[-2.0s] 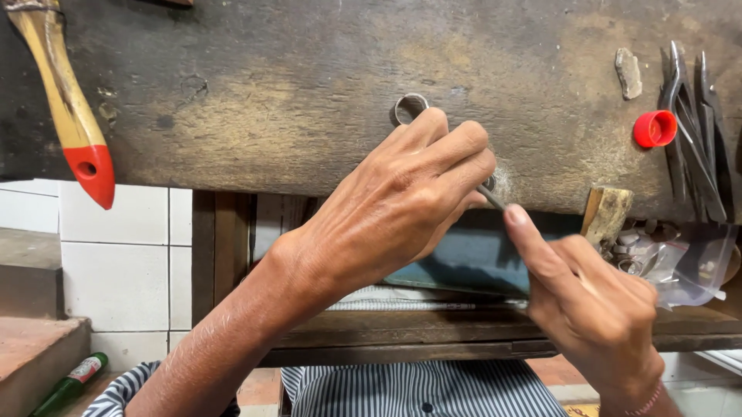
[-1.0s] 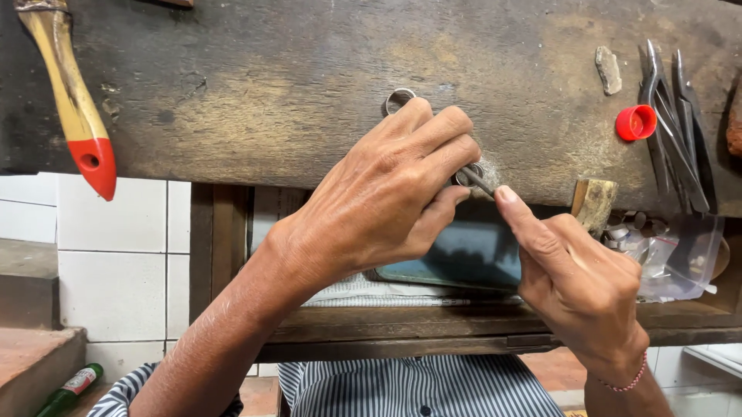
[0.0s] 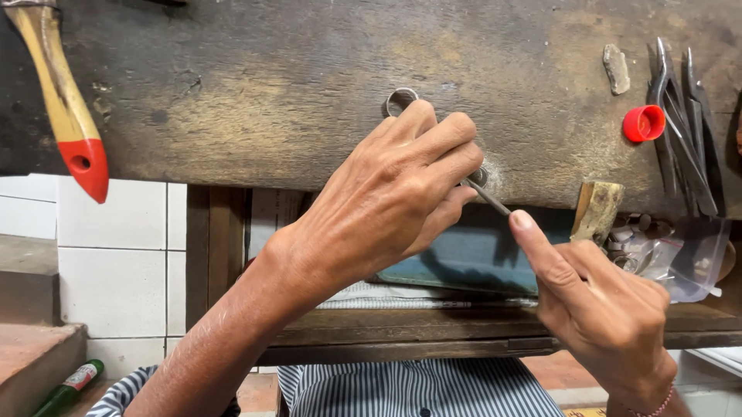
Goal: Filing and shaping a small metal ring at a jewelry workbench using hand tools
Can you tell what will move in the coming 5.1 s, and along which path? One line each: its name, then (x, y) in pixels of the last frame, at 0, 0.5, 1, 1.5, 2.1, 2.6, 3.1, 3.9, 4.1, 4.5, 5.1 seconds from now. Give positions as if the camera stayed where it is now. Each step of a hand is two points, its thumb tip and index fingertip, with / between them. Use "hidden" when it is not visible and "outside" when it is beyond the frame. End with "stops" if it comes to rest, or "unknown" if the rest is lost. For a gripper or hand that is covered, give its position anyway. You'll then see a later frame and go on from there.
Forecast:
thin metal hand file: (496, 205) (497, 204) (497, 203) (492, 190) (522, 192) (490, 180) (490, 178) (499, 194) (494, 182) (523, 198) (514, 205)
left hand: (469, 189)/(461, 176) (468, 194)/(458, 179) (470, 190)/(460, 181) (474, 189)/(462, 179) (491, 211)/(489, 159) (487, 195)/(479, 174) (487, 195)/(474, 174) (487, 193)/(489, 171) (493, 197)/(491, 168) (489, 196)/(486, 168) (485, 193)/(481, 170)
right hand: (569, 242)/(521, 218) (569, 236)/(522, 218) (576, 237)/(524, 215) (525, 224)/(514, 194) (584, 228)/(552, 210) (557, 198)/(508, 180) (582, 199)/(506, 179) (568, 219)/(525, 195) (569, 204)/(511, 181) (591, 228)/(557, 209) (606, 227)/(547, 213)

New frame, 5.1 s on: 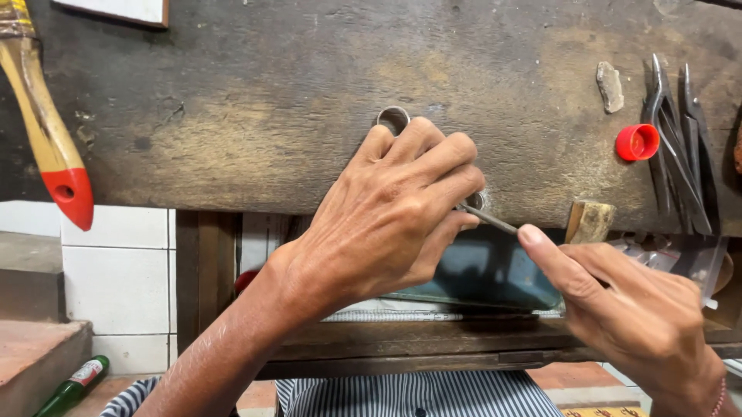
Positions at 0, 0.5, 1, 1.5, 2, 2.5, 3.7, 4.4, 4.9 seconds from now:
silver metal ring: (473, 202) (475, 201) (470, 202) (473, 203) (498, 183) (494, 179) (485, 194) (474, 206) (473, 206)
thin metal hand file: (501, 225) (495, 218) (483, 201) (486, 196) (572, 196) (569, 204) (544, 209) (487, 207) (490, 205)
left hand: (471, 214)/(466, 193) (470, 213)/(461, 197) (469, 212)/(459, 195) (478, 215)/(471, 189) (505, 199)/(498, 175) (507, 191)/(491, 173) (501, 221)/(491, 172) (483, 215)/(476, 191) (481, 214)/(470, 197)
right hand: (592, 250)/(533, 236) (578, 248)/(523, 225) (544, 229)/(504, 200) (580, 217)/(502, 196) (607, 237)/(599, 207) (607, 235)/(600, 210) (596, 246)/(574, 226) (559, 230)/(509, 210) (560, 231)/(513, 207)

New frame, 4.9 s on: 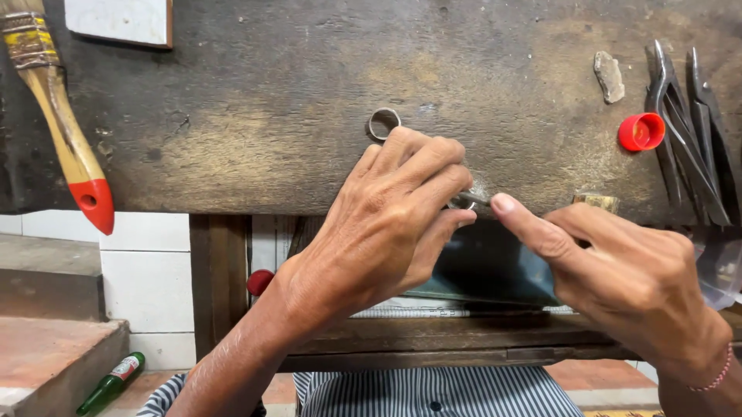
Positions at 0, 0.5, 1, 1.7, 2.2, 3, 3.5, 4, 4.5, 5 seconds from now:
thin metal hand file: (482, 202) (477, 200) (483, 202) (476, 198) (484, 208) (493, 206) (467, 191) (515, 210) (482, 203) (497, 217)
left hand: (470, 211)/(458, 194) (472, 211)/(458, 192) (469, 208)/(455, 194) (470, 215)/(456, 195) (466, 211)/(456, 189) (466, 213)/(456, 189) (468, 215)/(457, 192) (476, 224)/(465, 197) stops
right hand: (554, 225)/(504, 203) (549, 223)/(495, 203) (543, 251)/(509, 207) (565, 214)/(489, 201) (571, 230)/(507, 210) (555, 248)/(515, 209) (568, 204)/(481, 191) (585, 247)/(553, 222) (552, 234)/(499, 211) (577, 254)/(527, 223)

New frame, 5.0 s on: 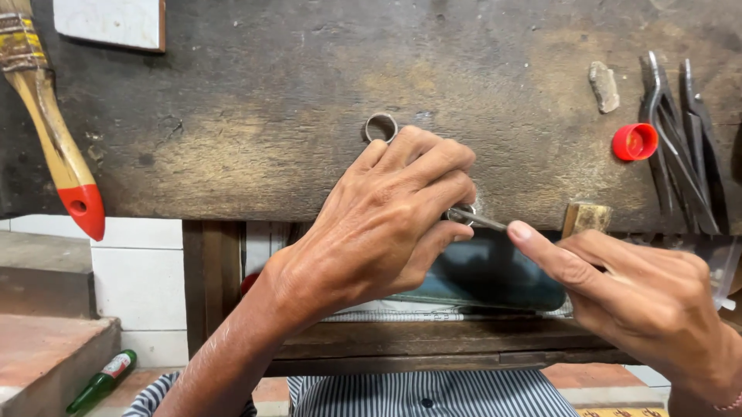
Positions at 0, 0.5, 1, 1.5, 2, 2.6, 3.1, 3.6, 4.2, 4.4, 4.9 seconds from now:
thin metal hand file: (492, 225) (470, 208) (508, 223) (482, 207) (488, 210) (501, 221) (489, 208) (480, 201) (476, 213) (472, 208) (483, 215)
right hand: (569, 262)/(521, 231) (545, 225)/(483, 211) (578, 264)/(543, 230) (546, 233)/(499, 211) (565, 238)/(511, 218) (576, 257)/(528, 226) (569, 233)/(509, 212) (565, 223)/(495, 203) (538, 243)/(495, 214) (544, 236)/(495, 211) (578, 244)/(513, 218)

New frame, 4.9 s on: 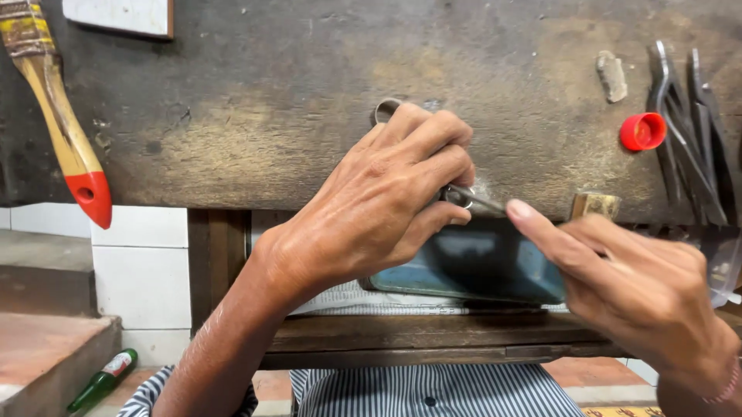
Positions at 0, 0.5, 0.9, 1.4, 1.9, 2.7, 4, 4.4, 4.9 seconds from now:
thin metal hand file: (490, 205) (500, 209) (485, 196) (492, 207) (477, 194) (474, 193) (482, 191) (486, 197) (486, 199)
left hand: (466, 214)/(455, 188) (471, 216)/(459, 184) (468, 210)/(458, 181) (467, 208)/(455, 185) (465, 212)/(459, 188) (458, 209)/(455, 194) (474, 211)/(457, 189) (468, 216)/(470, 192) (474, 211)/(461, 194)
right hand: (586, 233)/(521, 207) (596, 233)/(531, 213) (562, 230)/(512, 199) (581, 236)/(523, 211) (544, 211)/(495, 196) (569, 213)/(489, 190) (572, 207)/(497, 192) (567, 221)/(505, 201) (558, 222)/(504, 200)

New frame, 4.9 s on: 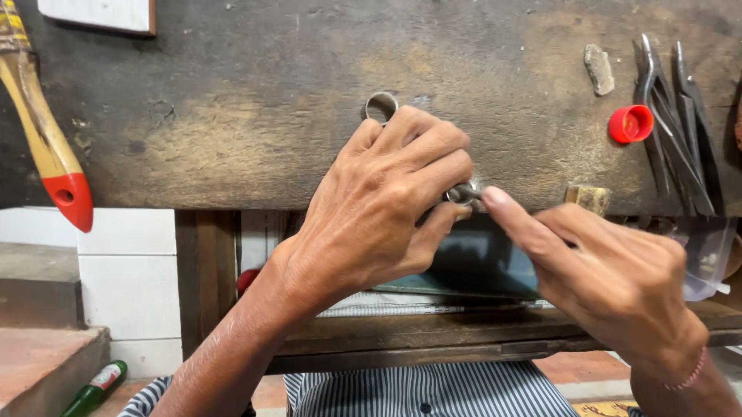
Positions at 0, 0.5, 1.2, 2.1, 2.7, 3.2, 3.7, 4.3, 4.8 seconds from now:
silver metal ring: (460, 192) (462, 192) (462, 193) (465, 193) (467, 195) (529, 207) (528, 226) (530, 231) (535, 200)
thin metal hand file: (475, 193) (488, 205) (473, 195) (483, 209) (475, 193) (572, 230) (562, 228) (554, 227) (586, 212)
left hand: (463, 205)/(451, 188) (458, 207)/(451, 186) (462, 204)/(449, 188) (460, 199)/(452, 186) (470, 204)/(455, 192) (533, 229)/(533, 191) (536, 256)/(536, 216) (528, 256)/(523, 223) (531, 219)/(535, 185)
right hand: (547, 215)/(493, 194) (577, 230)/(513, 213) (545, 223)/(492, 197) (558, 239)/(508, 219) (558, 213)/(496, 188) (563, 257)/(566, 221) (540, 245)/(548, 228) (540, 247)/(553, 217) (595, 255)/(596, 207)

